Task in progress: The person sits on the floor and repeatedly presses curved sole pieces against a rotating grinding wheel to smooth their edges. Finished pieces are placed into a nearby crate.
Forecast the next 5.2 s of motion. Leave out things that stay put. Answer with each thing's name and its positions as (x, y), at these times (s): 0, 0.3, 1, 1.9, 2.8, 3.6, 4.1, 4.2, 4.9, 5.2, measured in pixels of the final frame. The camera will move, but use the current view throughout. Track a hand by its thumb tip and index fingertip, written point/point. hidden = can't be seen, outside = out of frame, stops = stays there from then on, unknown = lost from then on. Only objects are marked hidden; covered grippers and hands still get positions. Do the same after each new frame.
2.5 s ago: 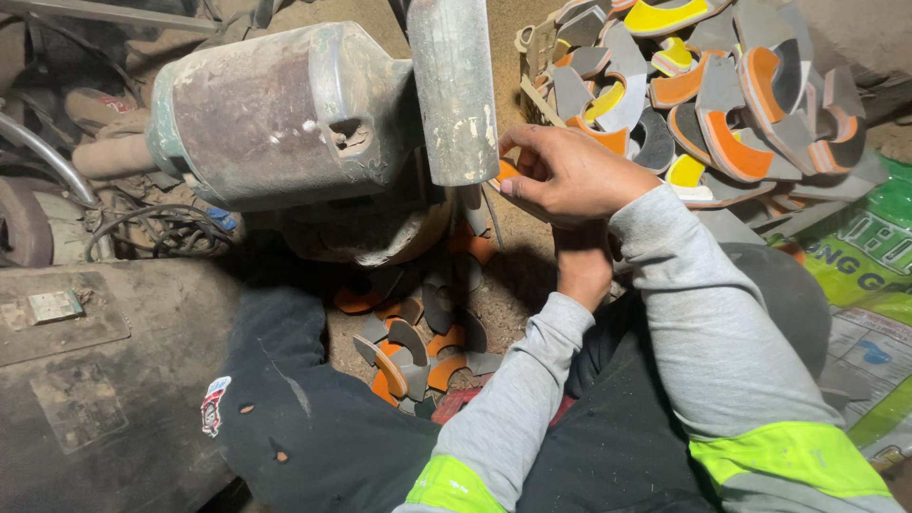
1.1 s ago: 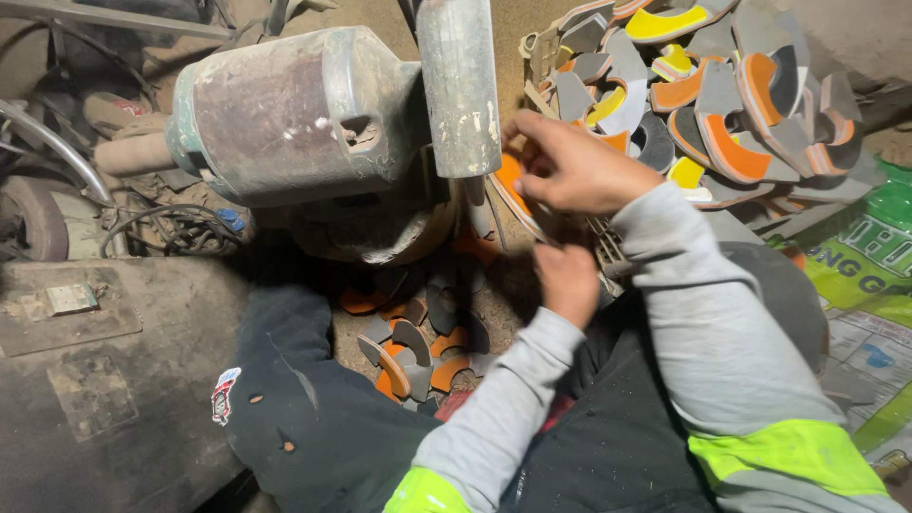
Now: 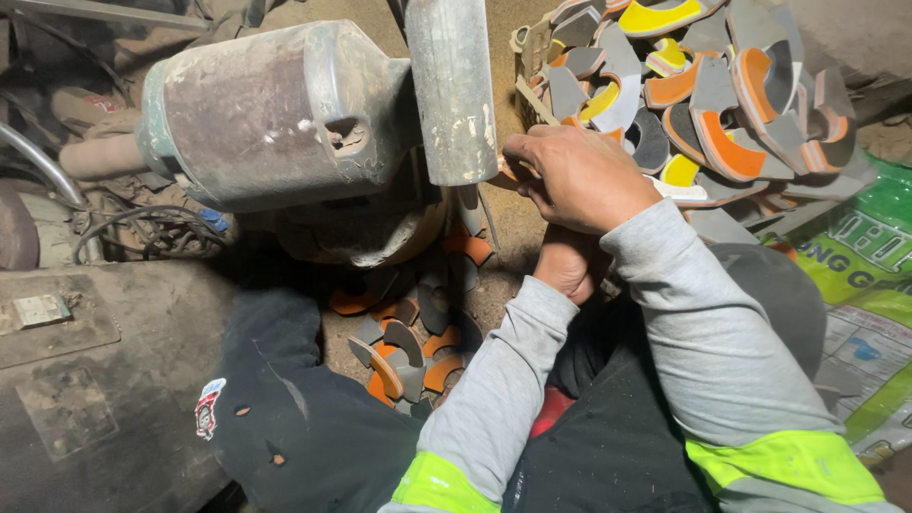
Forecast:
curved orange and gray sole piece: (506, 174) (510, 176) (509, 155) (497, 186) (542, 239) (503, 170) (502, 182) (502, 185) (501, 201) (498, 193)
left hand: (591, 198)/(600, 176) (586, 196)/(601, 174) (571, 239)/(575, 203) (511, 219)/(515, 198) (611, 254)/(608, 240) (601, 239)/(610, 205) (596, 232)/(608, 201) (594, 238)/(609, 203) (534, 239)/(547, 242) (516, 222)/(530, 217)
right hand: (530, 185)/(514, 151) (546, 189)/(510, 143) (506, 170)/(516, 135) (496, 127)/(512, 127) (516, 223)/(532, 219) (507, 183)/(512, 153) (508, 176)/(508, 150) (510, 172)/(505, 146) (505, 144)/(519, 148) (501, 118)/(517, 130)

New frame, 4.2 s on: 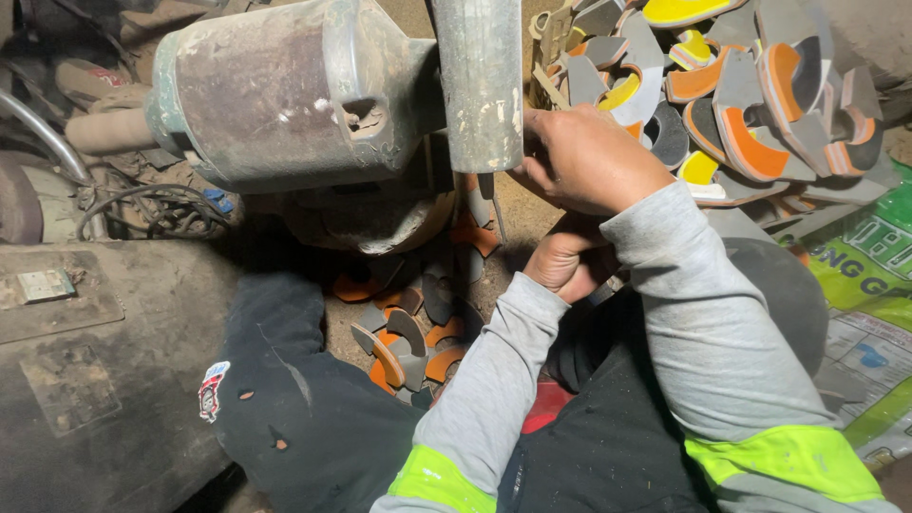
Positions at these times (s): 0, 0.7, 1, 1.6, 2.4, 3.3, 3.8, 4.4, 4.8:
curved orange and gray sole piece: (515, 175) (513, 192) (510, 184) (532, 187) (533, 192) (522, 176) (506, 178) (527, 92) (561, 242)
left hand: (606, 233)/(622, 198) (545, 232)/(558, 236) (527, 215)/(541, 209) (585, 223)/(598, 223) (618, 260)/(621, 244) (603, 228)/(615, 217) (538, 221)/(524, 232) (542, 230)/(523, 209) (613, 264)/(618, 276)
right hand: (524, 162)/(520, 135) (520, 134)/(534, 138) (517, 107)/(532, 120) (520, 130)/(534, 137) (528, 186)/(534, 157) (527, 151)/(546, 132) (510, 106)/(535, 114) (502, 94)/(531, 94) (559, 220)/(540, 184)

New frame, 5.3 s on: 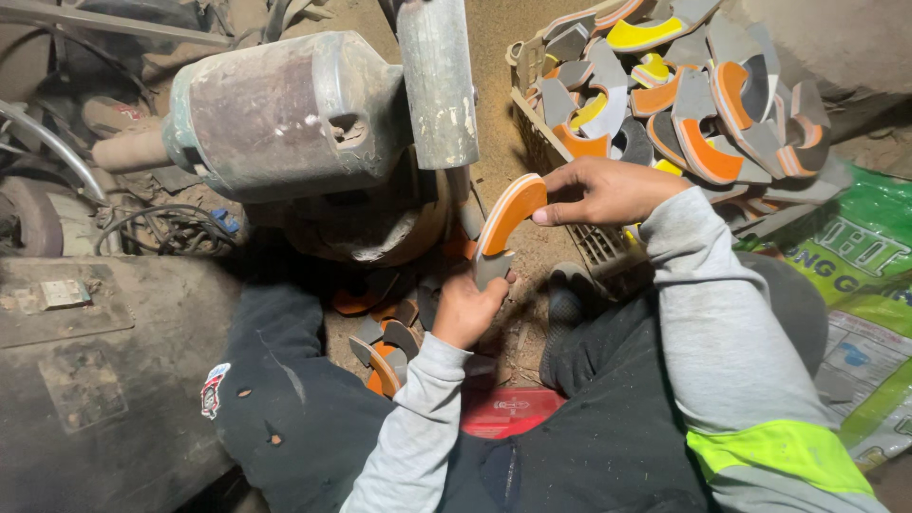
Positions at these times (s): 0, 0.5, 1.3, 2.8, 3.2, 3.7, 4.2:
curved orange and gray sole piece: (499, 231) (497, 227) (505, 202) (495, 196) (510, 207) (496, 257) (488, 247)
left hand: (507, 280)/(506, 269) (527, 278)/(522, 290) (560, 237)/(579, 226) (507, 191)/(519, 202) (544, 218)/(572, 230) (499, 299)/(491, 291) (503, 295)/(466, 277)
right hand: (539, 224)/(536, 203) (536, 219)/(535, 185) (496, 178)/(501, 147) (487, 119)/(507, 114) (490, 162)/(485, 143) (539, 246)/(531, 230) (531, 248)/(525, 229)

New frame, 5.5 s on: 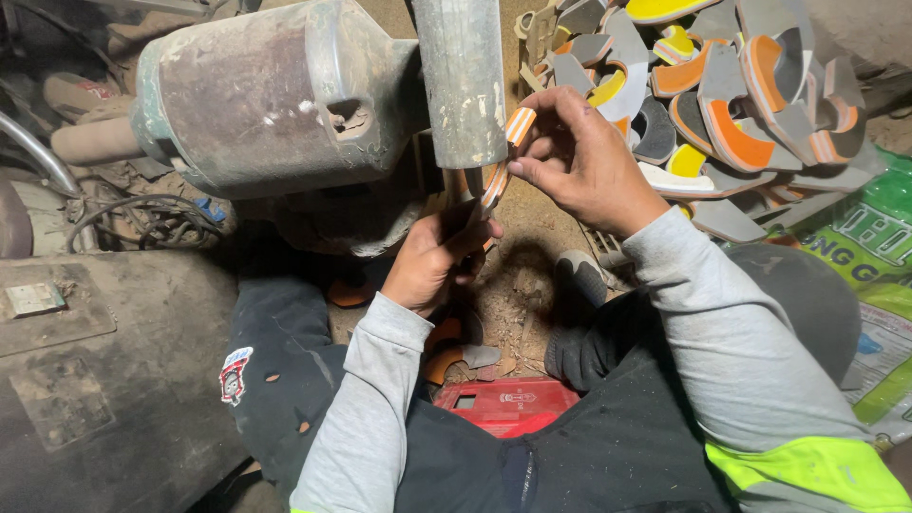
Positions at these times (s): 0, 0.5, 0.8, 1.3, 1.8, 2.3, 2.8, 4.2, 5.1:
curved orange and gray sole piece: (493, 188) (492, 187) (489, 187) (485, 189) (493, 196) (492, 184) (488, 188) (477, 203) (502, 189)
left hand: (486, 228)/(493, 233) (482, 228)/(490, 233) (478, 230)/(484, 235) (465, 236)/(474, 244) (486, 250)/(490, 235) (482, 227)/(494, 229) (473, 231)/(485, 238) (441, 235)/(450, 259) (502, 253)/(486, 230)
right hand: (516, 166)/(523, 111) (510, 165)/(521, 106) (505, 168)/(516, 113) (498, 175)/(510, 126) (512, 183)/(516, 137) (508, 159)/(519, 104) (506, 160)/(512, 114) (489, 194)/(510, 160) (521, 185)/(525, 134)

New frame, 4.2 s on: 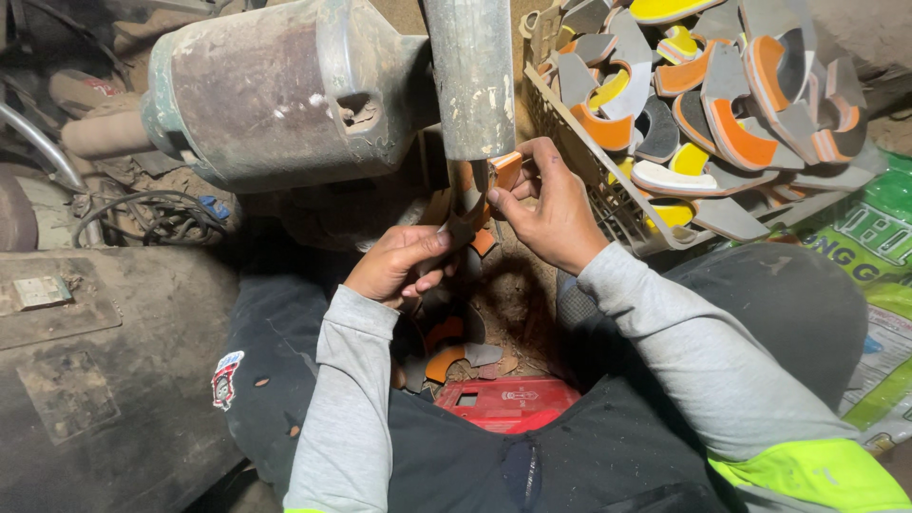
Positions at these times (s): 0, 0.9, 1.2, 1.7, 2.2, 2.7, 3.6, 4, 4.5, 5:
curved orange and gray sole piece: (482, 200) (506, 186) (504, 175) (496, 179) (489, 191) (485, 202) (481, 196) (492, 197) (511, 182) (498, 180)
left hand: (445, 232)/(453, 256) (506, 249)/(490, 227) (497, 230)/(501, 231) (486, 224)/(493, 240) (466, 231)/(474, 236) (448, 237)/(454, 255) (461, 268)/(440, 207) (492, 266)/(456, 212) (504, 240)/(500, 241) (487, 228)/(489, 237)
right hand: (494, 191)/(514, 157) (525, 182)/(530, 132) (520, 156)/(530, 103) (511, 147)/(522, 98) (504, 166)/(521, 117) (497, 185)/(515, 148) (522, 210)/(527, 160) (538, 208)/(539, 159) (529, 172)/(535, 120) (514, 164)/(526, 105)

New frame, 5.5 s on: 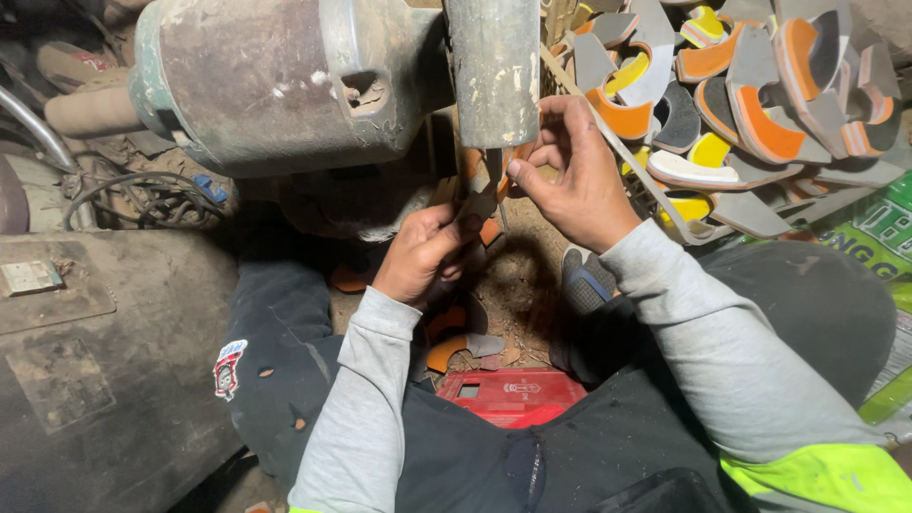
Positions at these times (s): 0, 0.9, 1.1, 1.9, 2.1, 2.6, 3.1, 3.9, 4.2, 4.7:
curved orange and gray sole piece: (496, 182) (492, 202) (499, 194) (489, 201) (475, 213) (500, 186) (476, 224) (494, 188) (485, 200) (472, 227)
left hand: (469, 219)/(478, 232) (453, 222)/(455, 254) (459, 219)/(465, 237) (450, 223)/(447, 232) (441, 233)/(441, 215) (457, 214)/(461, 225) (427, 228)/(430, 227) (449, 207)/(460, 197) (440, 216)/(450, 215) (441, 244)/(437, 226)
right hand: (514, 164)/(531, 111) (509, 195)/(532, 159) (535, 162)/(549, 128) (519, 180)/(525, 151) (530, 200)/(531, 183) (541, 145)/(547, 118) (532, 211)/(538, 194) (533, 134)/(537, 147) (523, 157)/(524, 167) (527, 220)/(515, 206)

